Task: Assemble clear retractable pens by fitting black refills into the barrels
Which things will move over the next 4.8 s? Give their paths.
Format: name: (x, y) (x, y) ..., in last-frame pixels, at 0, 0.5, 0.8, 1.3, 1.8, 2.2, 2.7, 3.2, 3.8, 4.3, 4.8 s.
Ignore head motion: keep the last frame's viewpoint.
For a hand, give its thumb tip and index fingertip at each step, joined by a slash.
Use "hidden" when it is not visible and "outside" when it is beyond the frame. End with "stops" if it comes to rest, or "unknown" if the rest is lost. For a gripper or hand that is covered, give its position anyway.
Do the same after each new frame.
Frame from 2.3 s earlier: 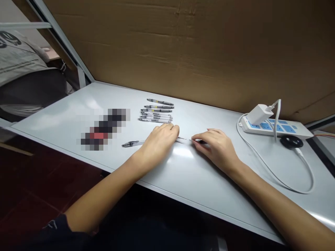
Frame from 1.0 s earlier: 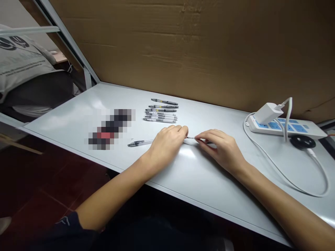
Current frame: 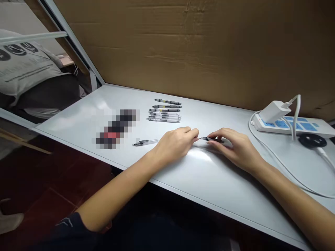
clear pen barrel with black clip: (146, 142) (146, 142) (146, 142) (146, 142) (146, 142) (159, 143) (181, 147) (185, 150) (189, 152) (187, 154) (188, 151)
black refill with yellow end: (199, 138) (201, 139) (201, 142) (203, 141) (201, 145) (199, 146) (198, 149) (194, 152) hidden hidden hidden
dark pen grip section: (215, 139) (214, 141) (212, 144) hidden hidden hidden hidden hidden (204, 153) (200, 156) (200, 152)
left hand: (196, 139)/(193, 143) (194, 141)/(199, 143) (193, 141)/(202, 142) (211, 144)/(215, 139) (188, 144)/(190, 131) (160, 143)/(162, 145) (179, 147)/(182, 148) (185, 153)/(192, 153) (186, 156)/(191, 157) (188, 157)/(193, 159) (192, 158)/(194, 150)
right hand: (210, 142)/(208, 141) (209, 144)/(206, 142) (208, 147)/(205, 145) (208, 150)/(205, 151) (212, 150)/(205, 152) (203, 151)/(201, 155) (204, 153)/(201, 155) (201, 156)/(198, 157) (200, 157)/(200, 158) (200, 156)/(199, 161) (201, 156)/(195, 154)

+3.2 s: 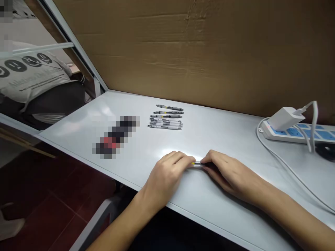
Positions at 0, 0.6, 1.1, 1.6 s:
left hand: (189, 165)/(196, 164) (189, 169)/(195, 170) (191, 170)/(197, 172) (196, 171)/(198, 162)

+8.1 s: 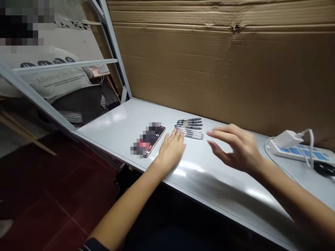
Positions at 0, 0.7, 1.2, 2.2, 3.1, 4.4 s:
clear pen barrel with clicker: (186, 137) (195, 161) (203, 165) (205, 163) (194, 154) (201, 160)
black pen refill: hidden hidden hidden hidden (205, 153) (217, 159)
white pen grip section: (197, 137) (211, 161) (228, 164) (233, 160) (232, 153) (229, 152)
left hand: (184, 144)/(184, 133) (182, 163)/(198, 161) (194, 163)/(203, 165) (200, 163)/(202, 166) (189, 154)/(190, 155) (200, 160)/(201, 161)
right hand: (206, 145)/(200, 134) (216, 160)/(211, 163) (227, 165)/(222, 166) (229, 164)/(225, 161) (230, 155)/(227, 153) (233, 162)/(226, 161)

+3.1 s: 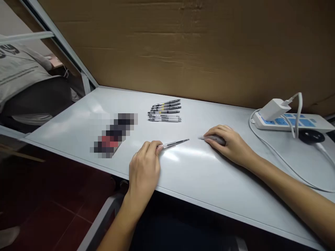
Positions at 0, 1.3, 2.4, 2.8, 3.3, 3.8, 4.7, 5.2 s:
clear pen barrel with clicker: (167, 146) (174, 151) (172, 150) stops
black pen refill: (178, 142) (189, 148) (199, 137) (175, 131) (174, 127) (174, 127) (180, 123) (183, 124)
small metal pen spring: hidden hidden hidden (203, 154) (207, 147) (207, 147) (206, 147) hidden
left hand: (159, 148)/(162, 148) (169, 153)/(173, 153) (180, 136)/(189, 137) (167, 132)/(171, 131) (162, 151)/(153, 124) (162, 152)/(146, 122) (173, 123)/(177, 127) (174, 124)/(177, 128)
right hand: (207, 140)/(204, 138) (207, 149)/(199, 149) (216, 137)/(210, 137) (205, 150)/(204, 151) (225, 126)/(219, 117) (239, 121)/(250, 105) (215, 145)/(206, 149) (209, 146)/(204, 150)

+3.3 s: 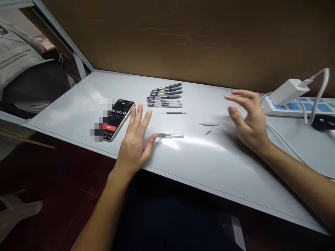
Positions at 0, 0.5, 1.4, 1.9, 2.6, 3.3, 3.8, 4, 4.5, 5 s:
black pen refill: (174, 113) (174, 113) (180, 108) (183, 109) (198, 106) (202, 106) (205, 115) stops
small metal pen spring: (208, 132) (208, 132) (207, 133) hidden hidden hidden (213, 114) (214, 114) (217, 112) (216, 112)
left hand: (160, 136)/(150, 107) (160, 137)/(142, 104) (172, 108)/(177, 112) (173, 109)/(177, 114) (191, 109)/(198, 110) (205, 109)/(199, 115) (199, 117)/(198, 123) (198, 119)/(200, 124) (199, 118)/(202, 122) (197, 119)/(203, 123)
right hand: (229, 111)/(223, 100) (245, 104)/(261, 86) (216, 131)/(207, 136) (210, 133)/(205, 137) (202, 142)/(186, 138) (211, 133)/(199, 134) (218, 121)/(213, 117) (218, 120)/(215, 117) (221, 119)/(219, 117) (220, 120)/(218, 119)

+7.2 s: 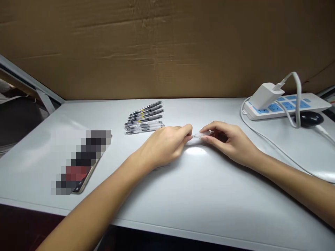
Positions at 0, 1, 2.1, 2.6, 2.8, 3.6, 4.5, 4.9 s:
clear pen barrel with clicker: hidden hidden (160, 168) (174, 175) (173, 185) (180, 180) (183, 175) (186, 176)
black pen refill: (190, 137) (198, 139) (197, 147) (191, 165) (191, 166) (192, 172) hidden hidden
white pen grip section: (205, 135) (206, 141) hidden hidden hidden hidden (198, 172) (199, 174)
left hand: (184, 138)/(185, 143) (191, 139)/(202, 139) (165, 173)/(166, 158) (178, 177)/(179, 173) (185, 182)/(172, 187) (177, 183)/(190, 176) (186, 173)/(190, 170) (190, 176)/(192, 172)
right hand: (202, 137)/(200, 136) (202, 146)/(197, 144) (200, 152)/(202, 154) (200, 169)/(194, 168) (199, 175)/(189, 173) (194, 179)/(193, 172) (196, 173)/(197, 171) (197, 175)/(200, 172)

